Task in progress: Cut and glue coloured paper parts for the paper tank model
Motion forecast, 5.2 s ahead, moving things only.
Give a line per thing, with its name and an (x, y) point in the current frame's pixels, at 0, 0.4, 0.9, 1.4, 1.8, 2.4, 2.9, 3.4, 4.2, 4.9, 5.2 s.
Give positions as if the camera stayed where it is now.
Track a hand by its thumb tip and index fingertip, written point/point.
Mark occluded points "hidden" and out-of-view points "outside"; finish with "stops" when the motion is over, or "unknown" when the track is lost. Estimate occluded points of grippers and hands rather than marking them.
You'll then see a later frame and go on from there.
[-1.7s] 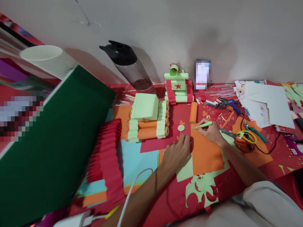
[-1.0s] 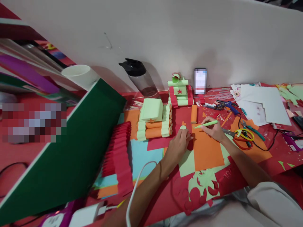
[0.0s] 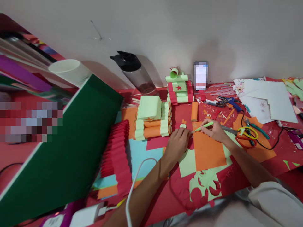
light green pen: (205, 127) (203, 127) (205, 130) (197, 128) (184, 125) (184, 133) stops
orange paper sheet with star cut-outs: (209, 149) (209, 149) (209, 149) (209, 149) (209, 149) (208, 150) (207, 146) (205, 146) (204, 145) (204, 144) (209, 140)
scissors with red and yellow handles: (238, 133) (238, 133) (238, 133) (238, 133) (238, 133) (238, 133) (238, 133) (238, 133) (236, 132) (236, 132) (235, 123)
left hand: (189, 134)/(191, 133) (190, 134)/(191, 133) (191, 140)/(195, 132) (191, 140)/(194, 132) (184, 137)/(183, 131) (189, 135)/(189, 130) (190, 137)/(191, 127) (190, 136)/(191, 130) (189, 132)/(185, 122) (188, 130)/(185, 120) (191, 126)/(187, 117)
right hand: (200, 128)/(202, 128) (201, 129)/(201, 129) (198, 137)/(200, 133) (198, 130)/(198, 127) (199, 135)/(200, 125) (199, 135)/(198, 129) (202, 133)/(198, 123) (203, 128)/(199, 122) (236, 134)/(231, 127) (241, 135)/(236, 129) (239, 130)/(234, 123)

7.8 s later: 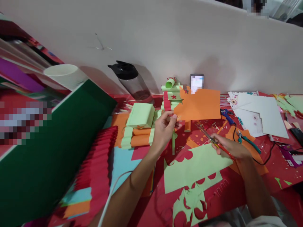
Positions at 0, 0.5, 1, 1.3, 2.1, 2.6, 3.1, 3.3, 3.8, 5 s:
orange paper sheet with star cut-outs: (200, 105) (198, 103) (197, 101) (198, 103) (201, 104) (200, 102) (199, 102) (196, 98) (169, 95) (168, 97)
scissors with red and yellow handles: (213, 141) (196, 136) (191, 130) (191, 128) (191, 129) (190, 128) stops
right hand: (212, 151)/(213, 146) (192, 145)/(197, 142) (184, 135)/(188, 135) (185, 133)/(189, 135) (186, 133)/(189, 135) (183, 135)/(189, 135) (183, 135)/(189, 134) (183, 135)/(189, 134) (185, 131)/(187, 132) (186, 133)/(184, 131)

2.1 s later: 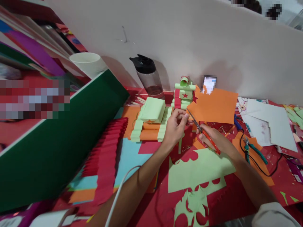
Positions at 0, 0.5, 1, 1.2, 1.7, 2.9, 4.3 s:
orange paper sheet with star cut-outs: (214, 106) (214, 104) (214, 104) (211, 100) (185, 93) stops
right hand: (196, 134)/(198, 136) (194, 135)/(198, 136) (194, 135)/(198, 135) (194, 135)/(198, 134) (196, 132)/(196, 133) (197, 133)/(193, 132) (199, 134)/(192, 131)

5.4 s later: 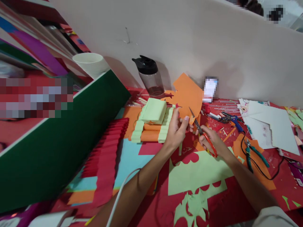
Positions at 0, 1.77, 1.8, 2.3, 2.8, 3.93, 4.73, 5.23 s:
orange paper sheet with star cut-outs: (187, 97) (198, 154) (198, 157) (210, 154) (203, 152) (205, 141) (202, 133) (205, 132)
scissors with red and yellow handles: (200, 131) (236, 120) (237, 120) (210, 129) (212, 124) (218, 138) (207, 134) (207, 133)
left hand: (191, 115)/(188, 110) (187, 142)/(190, 140) (188, 145)/(190, 143) (202, 135)/(201, 135) (197, 125)/(196, 127) (195, 122)/(190, 127) (191, 118)/(187, 123) (195, 118)/(188, 124)

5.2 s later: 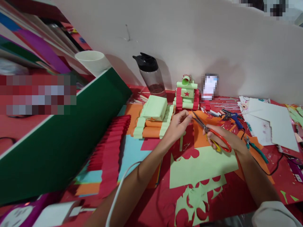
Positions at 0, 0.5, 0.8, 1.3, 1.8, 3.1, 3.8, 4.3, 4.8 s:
orange paper sheet with star cut-outs: (205, 129) (205, 125) stops
right hand: (203, 134)/(205, 138) (198, 134)/(200, 135) (199, 134)/(200, 135) (200, 132)/(198, 135) (199, 131)/(199, 134) (197, 132)/(200, 135) stops

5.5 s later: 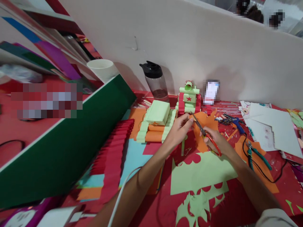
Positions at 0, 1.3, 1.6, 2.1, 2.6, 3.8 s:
orange paper sheet with star cut-outs: (206, 127) (205, 123) (204, 123) (204, 122) (203, 120) (201, 120)
left hand: (196, 119)/(191, 125) (200, 121)/(194, 127) (200, 121)/(194, 128) (200, 121)/(195, 128) (196, 120)/(191, 130) (193, 121)/(186, 131)

